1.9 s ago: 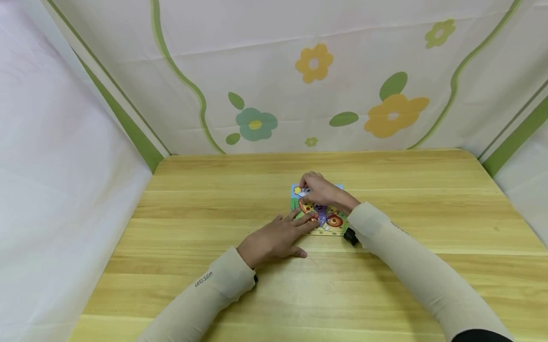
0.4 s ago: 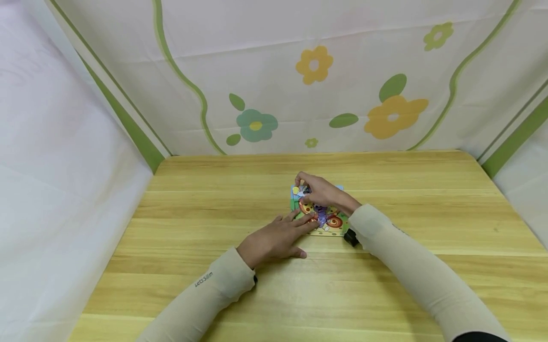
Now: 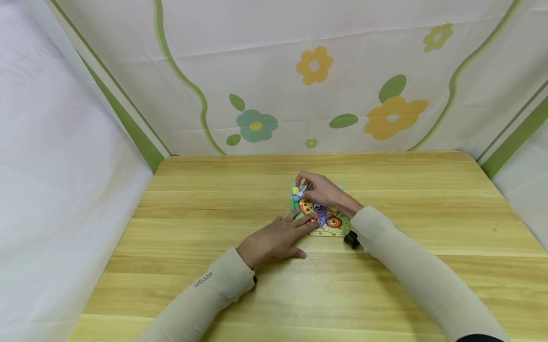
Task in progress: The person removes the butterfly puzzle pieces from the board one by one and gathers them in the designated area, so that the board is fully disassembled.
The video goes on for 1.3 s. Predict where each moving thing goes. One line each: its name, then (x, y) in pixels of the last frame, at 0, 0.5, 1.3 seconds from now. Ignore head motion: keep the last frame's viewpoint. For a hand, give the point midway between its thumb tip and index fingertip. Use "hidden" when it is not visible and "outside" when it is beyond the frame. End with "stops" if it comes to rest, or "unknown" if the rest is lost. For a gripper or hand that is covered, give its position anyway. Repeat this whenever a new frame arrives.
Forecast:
sun puzzle piece: (299, 191) (302, 188) (346, 176)
right hand: (298, 192) (304, 187) (348, 173)

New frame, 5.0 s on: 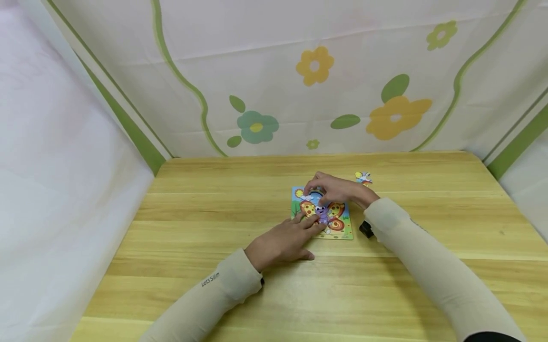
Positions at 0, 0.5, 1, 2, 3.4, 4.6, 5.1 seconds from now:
right hand: (312, 201) (313, 201) (313, 201) (319, 199) (319, 197) stops

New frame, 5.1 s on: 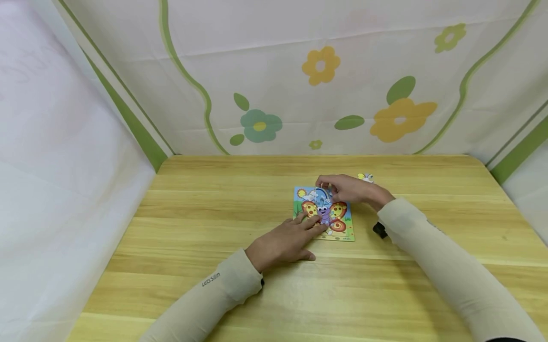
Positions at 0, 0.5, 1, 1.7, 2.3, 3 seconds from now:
rainbow puzzle piece: (322, 196) (322, 199) (322, 199) (321, 202) (343, 183) (388, 179)
right hand: (325, 195) (329, 196) (327, 200) (324, 198) (352, 178) (398, 174)

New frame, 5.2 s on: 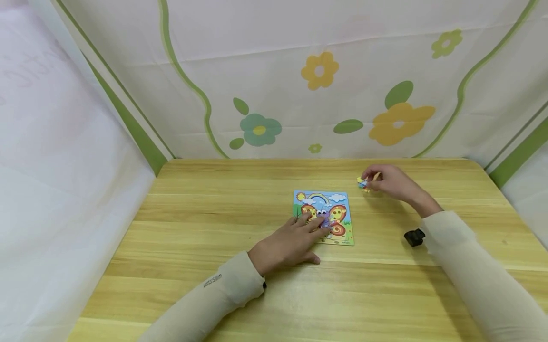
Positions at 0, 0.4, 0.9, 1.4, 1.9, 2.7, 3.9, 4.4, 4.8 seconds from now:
cloud and wing tip puzzle piece: (337, 199) (337, 199) (337, 199) (337, 199) (337, 199) (337, 200) (353, 191) (386, 184) (410, 182)
right hand: (367, 183) (343, 197) (335, 206) (334, 209) (335, 208) (335, 200) (354, 185) (388, 178) (414, 175)

